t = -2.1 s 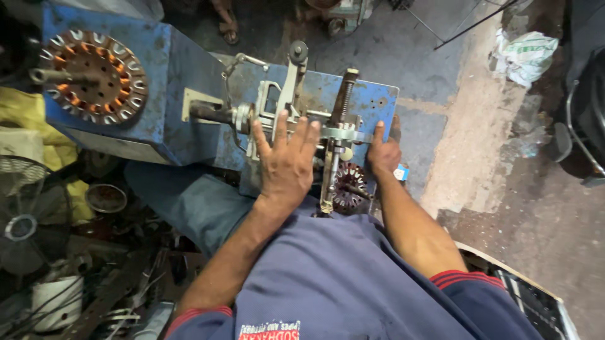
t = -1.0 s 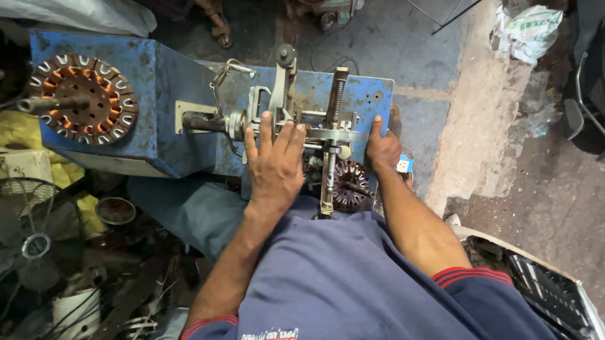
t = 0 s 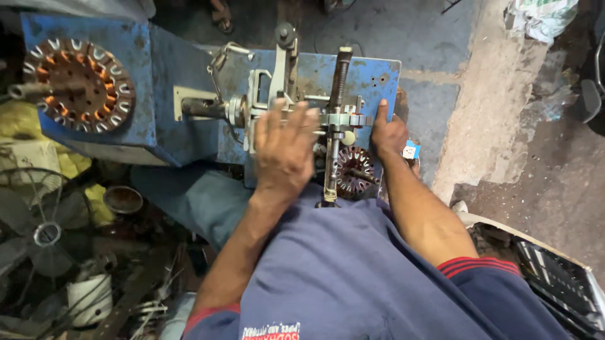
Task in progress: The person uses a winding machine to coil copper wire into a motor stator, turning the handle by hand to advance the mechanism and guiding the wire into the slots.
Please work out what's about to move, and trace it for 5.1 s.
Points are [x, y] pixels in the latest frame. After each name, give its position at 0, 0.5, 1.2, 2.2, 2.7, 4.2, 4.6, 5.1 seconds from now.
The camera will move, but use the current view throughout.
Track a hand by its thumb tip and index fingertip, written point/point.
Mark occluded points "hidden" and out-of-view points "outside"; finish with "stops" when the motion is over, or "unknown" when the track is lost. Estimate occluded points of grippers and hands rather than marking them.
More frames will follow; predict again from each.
small beige piece of sandpaper: hidden hidden [327, 121] [324, 120] [307, 119] [311, 122] [333, 119] [326, 118]
left hand: [306, 139]/[313, 110] [307, 138]/[305, 120] [329, 142]/[331, 121] [322, 139]/[328, 119] [304, 139]/[312, 114] [307, 140]/[315, 115] [333, 142]/[335, 110] [326, 133]/[331, 109]

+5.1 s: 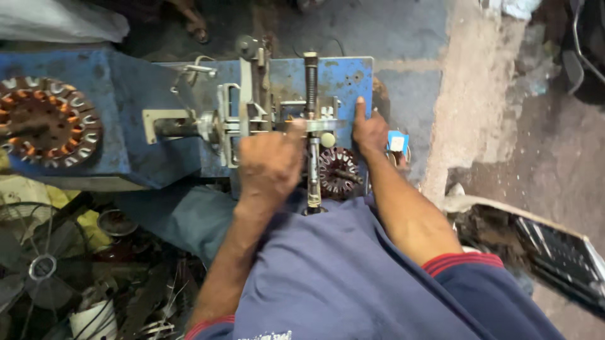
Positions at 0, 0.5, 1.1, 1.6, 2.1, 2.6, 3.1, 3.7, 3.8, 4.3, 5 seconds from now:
small beige piece of sandpaper: [298, 125] [291, 123] [304, 121] [315, 118] [272, 120] [290, 120] [299, 119] [276, 129] [309, 131] [313, 130] [296, 126]
left hand: [300, 140]/[301, 116] [291, 145]/[297, 119] [300, 148]/[305, 131] [310, 149]/[312, 118] [289, 148]/[282, 119] [314, 153]/[298, 126] [294, 134]/[292, 135] [282, 148]/[286, 130] [301, 148]/[304, 138] [305, 142]/[306, 139] [292, 145]/[293, 134]
right hand: [359, 98]/[365, 114] [362, 103]/[365, 122] [367, 98]/[367, 125] [352, 99]/[359, 112] [360, 99]/[367, 116] [361, 97]/[370, 115] [361, 101]/[381, 90] [361, 100]/[370, 114] stops

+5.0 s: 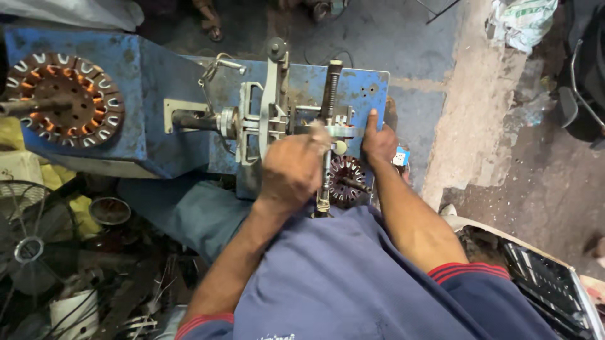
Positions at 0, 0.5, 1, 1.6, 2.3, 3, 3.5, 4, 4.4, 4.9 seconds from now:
small beige piece of sandpaper: [320, 134] [323, 133] [319, 134] [303, 136] [290, 135] [294, 133] [309, 136] [328, 138] stops
left hand: [315, 151]/[316, 141] [325, 146]/[320, 142] [321, 152]/[318, 143] [304, 145]/[301, 138] [300, 145]/[297, 143] [301, 147]/[294, 149] [308, 148]/[304, 146] [321, 153]/[323, 142] [321, 150]/[320, 145] [325, 149]/[322, 149]

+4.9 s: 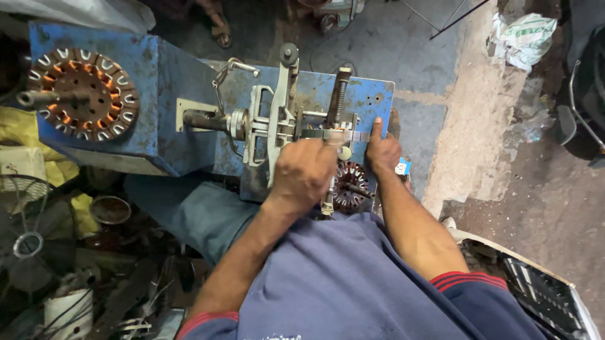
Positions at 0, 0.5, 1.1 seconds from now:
small beige piece of sandpaper: [336, 138] [310, 135] [323, 126]
left hand: [333, 151]/[330, 151] [319, 144]/[316, 140] [327, 141]/[330, 124]

